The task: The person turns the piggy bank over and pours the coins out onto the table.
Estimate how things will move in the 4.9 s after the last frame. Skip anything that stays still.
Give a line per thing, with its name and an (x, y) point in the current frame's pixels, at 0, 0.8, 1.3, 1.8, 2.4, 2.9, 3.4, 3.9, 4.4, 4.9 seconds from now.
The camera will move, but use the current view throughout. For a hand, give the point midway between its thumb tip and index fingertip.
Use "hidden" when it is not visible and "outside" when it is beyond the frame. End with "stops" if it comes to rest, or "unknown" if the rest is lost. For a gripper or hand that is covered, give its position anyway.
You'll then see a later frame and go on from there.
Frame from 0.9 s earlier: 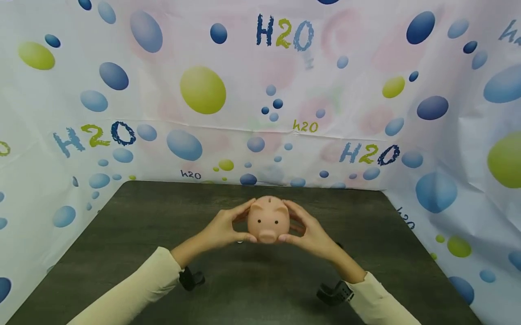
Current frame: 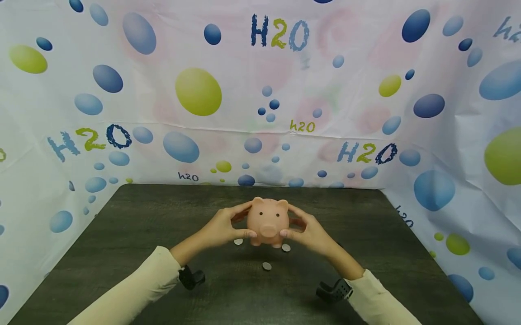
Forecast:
pink piggy bank: (268, 222) (267, 245) (268, 235) (275, 207) (272, 220) (268, 242) (268, 248) (271, 211) (267, 229) (266, 222)
left hand: (255, 217) (254, 237) (257, 226) (262, 206) (260, 215) (258, 232) (258, 237) (262, 198) (254, 224) (253, 221)
right hand: (281, 217) (275, 237) (277, 225) (290, 205) (286, 216) (278, 236) (278, 241) (284, 202) (280, 223) (280, 221)

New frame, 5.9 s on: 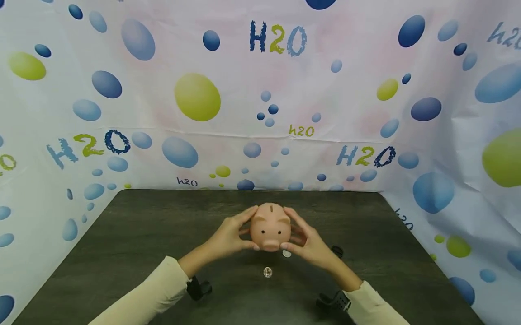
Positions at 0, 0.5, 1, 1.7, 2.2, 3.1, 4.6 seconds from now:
pink piggy bank: (270, 227) (273, 228) (271, 229) (267, 253) (272, 198) (266, 232) (268, 209)
left hand: (259, 224) (261, 227) (260, 222) (256, 244) (258, 197) (253, 228) (253, 211)
right hand: (286, 224) (286, 228) (284, 223) (276, 243) (286, 196) (278, 227) (280, 209)

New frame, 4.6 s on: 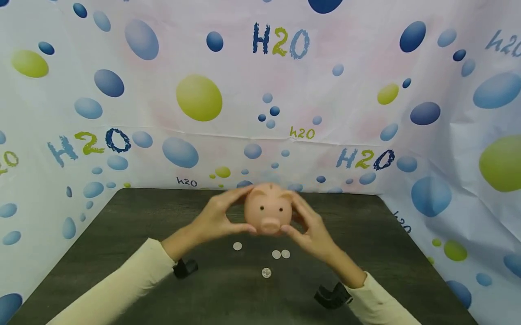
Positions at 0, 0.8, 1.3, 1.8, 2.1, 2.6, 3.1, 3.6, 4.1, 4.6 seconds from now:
pink piggy bank: (269, 209) (266, 229) (263, 236) (263, 255) (263, 254) (270, 197) (267, 227) (264, 243) (262, 252) (268, 196)
left hand: (254, 211) (254, 227) (252, 230) (252, 242) (253, 241) (260, 191) (254, 229) (254, 229) (255, 236) (253, 193)
right hand: (281, 210) (277, 227) (274, 229) (273, 245) (273, 244) (284, 189) (280, 229) (275, 229) (272, 241) (281, 194)

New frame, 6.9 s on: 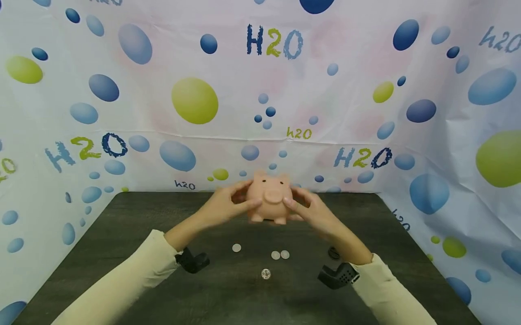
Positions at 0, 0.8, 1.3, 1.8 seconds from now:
pink piggy bank: (269, 199) (258, 226) (259, 221) (258, 218)
right hand: (281, 198) (269, 223) (270, 219) (267, 216)

